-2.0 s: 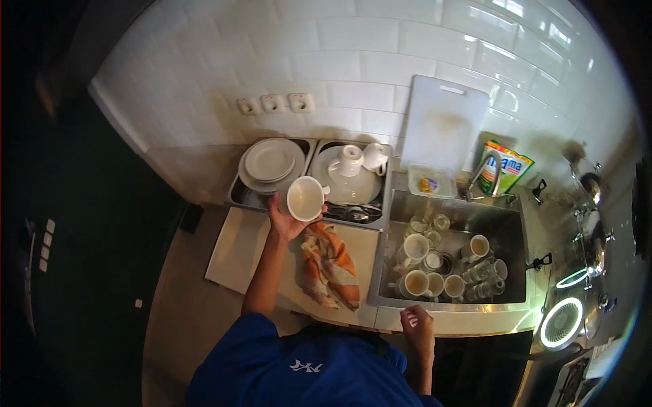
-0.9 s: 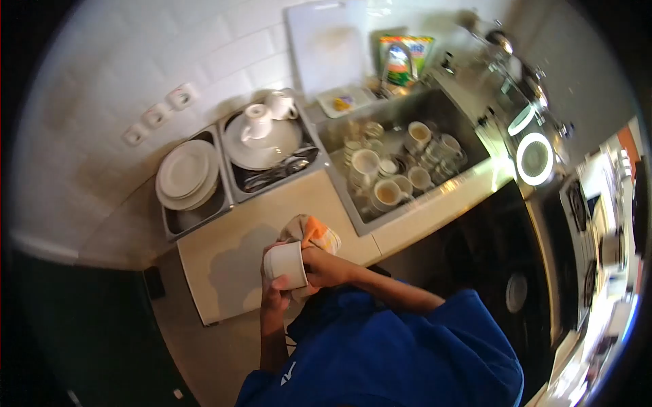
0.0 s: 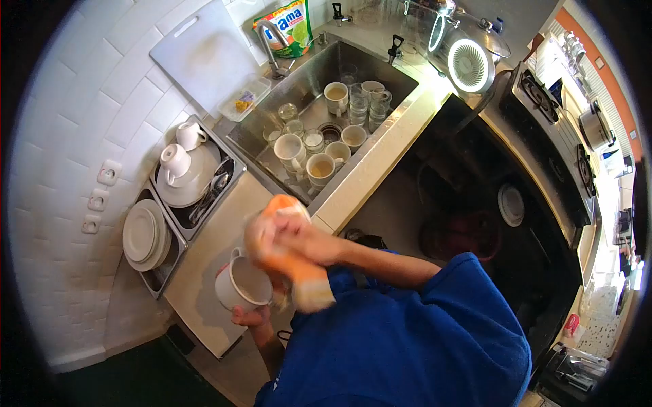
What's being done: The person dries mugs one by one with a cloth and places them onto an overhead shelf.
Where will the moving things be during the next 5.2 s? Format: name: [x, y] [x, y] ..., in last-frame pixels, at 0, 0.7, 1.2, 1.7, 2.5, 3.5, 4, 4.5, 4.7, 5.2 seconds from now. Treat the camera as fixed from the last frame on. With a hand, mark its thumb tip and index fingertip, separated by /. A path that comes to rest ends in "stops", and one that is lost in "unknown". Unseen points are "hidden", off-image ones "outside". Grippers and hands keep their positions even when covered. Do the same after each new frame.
white ceramic mug: [242, 286] [260, 269] [231, 286] [254, 291] [255, 262] [241, 288] [232, 288] [230, 290] [231, 287] [235, 266]
orange and white cloth: [288, 249] [307, 263] [250, 251] [244, 264] [268, 229] [262, 257] [250, 272] [257, 267] [265, 270] [267, 265]
left hand: [238, 305]/[232, 268] [275, 289]/[244, 249] [247, 288]/[227, 264] [269, 287]/[226, 265] [273, 287]/[230, 236] [242, 280]/[240, 272] [217, 294]/[227, 269] [205, 309]/[211, 277] [228, 292]/[221, 268] [248, 273]/[219, 258]
right hand: [270, 247]/[262, 247] [291, 239]/[272, 247] [255, 286]/[242, 291] [236, 261]/[229, 257] [262, 230]/[254, 235] [264, 293]/[257, 290] [245, 249]/[231, 266] [253, 286]/[240, 265] [253, 281]/[241, 259] [256, 265]/[244, 243]

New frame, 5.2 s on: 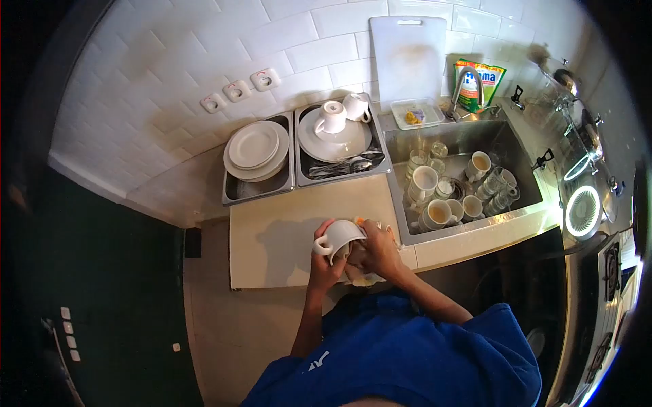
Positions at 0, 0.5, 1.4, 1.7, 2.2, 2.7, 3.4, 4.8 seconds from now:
white ceramic mug: [341, 238] [341, 251] hidden hidden [307, 243] [326, 268] [306, 272] [307, 267]
orange and white cloth: [364, 256] [354, 230] [348, 258] [339, 265] [332, 253] [345, 261] [317, 283] [348, 273]
left hand: [347, 251]/[333, 223] [352, 265]/[351, 240] [335, 247]/[331, 238] [334, 250]/[331, 239] [295, 242]/[298, 228] [301, 262]/[325, 247] [308, 278]/[307, 256] [278, 263]/[295, 248]
right hand: [355, 250]/[360, 227] [360, 258]/[346, 238] [355, 245]/[347, 227] [343, 239]/[343, 232] [342, 251]/[336, 237] [342, 271]/[340, 261] [333, 289]/[317, 267] [347, 284]/[357, 256]

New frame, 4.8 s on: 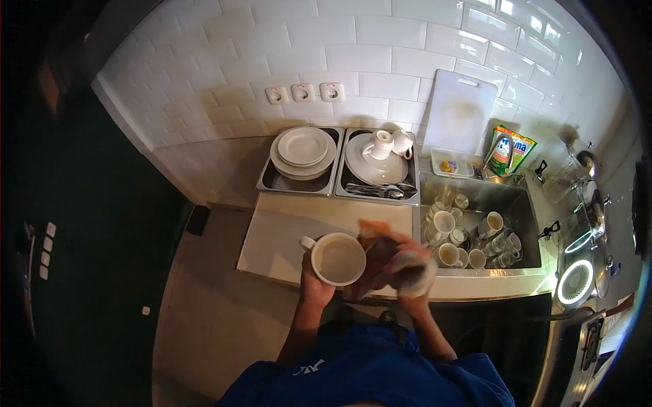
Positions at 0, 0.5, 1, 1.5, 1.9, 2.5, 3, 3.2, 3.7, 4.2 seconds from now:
white ceramic mug: [337, 259] [356, 252] [342, 256] [312, 235] [387, 198] [444, 190] [445, 133] [479, 101] hidden hidden
orange and white cloth: [389, 260] [377, 265] [388, 218] [374, 241] [381, 249] [408, 279] stops
left hand: [312, 248]/[331, 240] [356, 250]/[362, 245] [331, 239]/[339, 234] [310, 225]/[311, 214] [369, 221]/[350, 176] [429, 212]/[424, 160] [467, 169]/[432, 103] [506, 145]/[454, 63] [511, 51]/outside [390, 275]/[399, 238]
right hand: [374, 278]/[392, 254] [369, 286]/[358, 272] [389, 210]/[377, 205] [365, 226]/[362, 197] [379, 223]/[388, 196] [452, 226]/[468, 216] [487, 190]/[492, 158] [503, 168]/[509, 154] unknown

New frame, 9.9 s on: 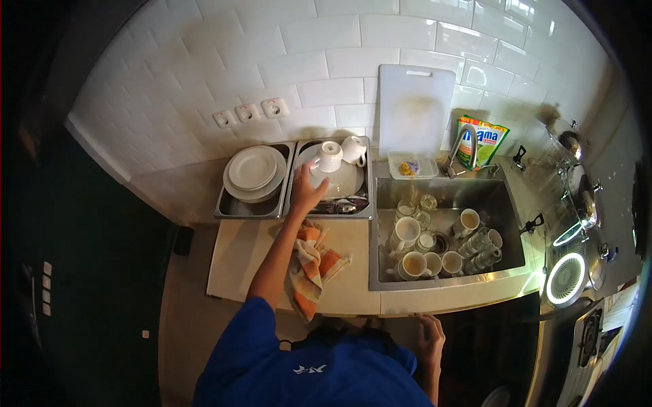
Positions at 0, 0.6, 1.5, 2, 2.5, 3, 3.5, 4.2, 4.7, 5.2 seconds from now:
orange and white cloth: [314, 268] [314, 268] [301, 273] [275, 271] [290, 321] [298, 316] [284, 321] [287, 307] [294, 290] [284, 311]
white ceramic mug: [329, 157] [328, 151] [255, 288] [241, 288] [251, 302] [225, 295] [232, 310] [243, 313] [243, 302] [258, 314]
left hand: [329, 183]/[314, 163] [336, 161]/[319, 139] [236, 294]/[243, 283] [256, 294]/[248, 267] [253, 317]/[238, 285] [206, 296]/[221, 276] [244, 324]/[224, 293] [238, 325]/[238, 291] [249, 310]/[240, 286] [246, 313]/[252, 293]
right hand: [424, 326]/[425, 319] [442, 341]/[448, 335] [299, 261]/[305, 267] [254, 301]/[252, 293] [270, 297]/[265, 290] [267, 316]/[260, 300] [257, 310]/[256, 293] [255, 318]/[262, 305] [265, 312]/[260, 298] [271, 299]/[266, 301]

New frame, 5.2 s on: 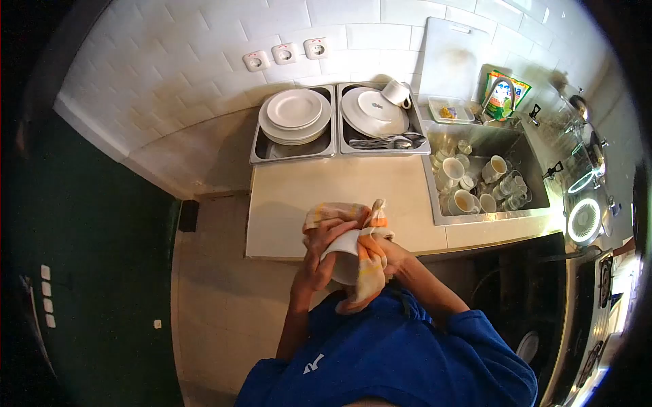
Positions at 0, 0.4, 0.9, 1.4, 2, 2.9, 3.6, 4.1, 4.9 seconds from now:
orange and white cloth: [362, 252] [358, 243] [350, 242] [373, 252] [392, 242] [407, 206] [386, 236] [410, 213] [393, 244]
white ceramic mug: [344, 256] [333, 247] [316, 245] [346, 255] [348, 251] [331, 242] [346, 241] [338, 235] [355, 229]
left hand: [339, 253]/[347, 225] [339, 251]/[316, 232] [319, 247]/[308, 223] [341, 259]/[344, 223] [350, 250]/[339, 222] [357, 260]/[323, 214] [359, 256]/[351, 222] [352, 259]/[326, 209] [362, 255]/[354, 203]
right hand: [359, 234]/[348, 240] [356, 224]/[342, 226] [346, 242]/[338, 239] [373, 221]/[348, 230] [373, 250]/[368, 240] [383, 263]/[372, 222] [364, 259]/[354, 246] [437, 211]/[419, 194] [401, 226]/[386, 220]

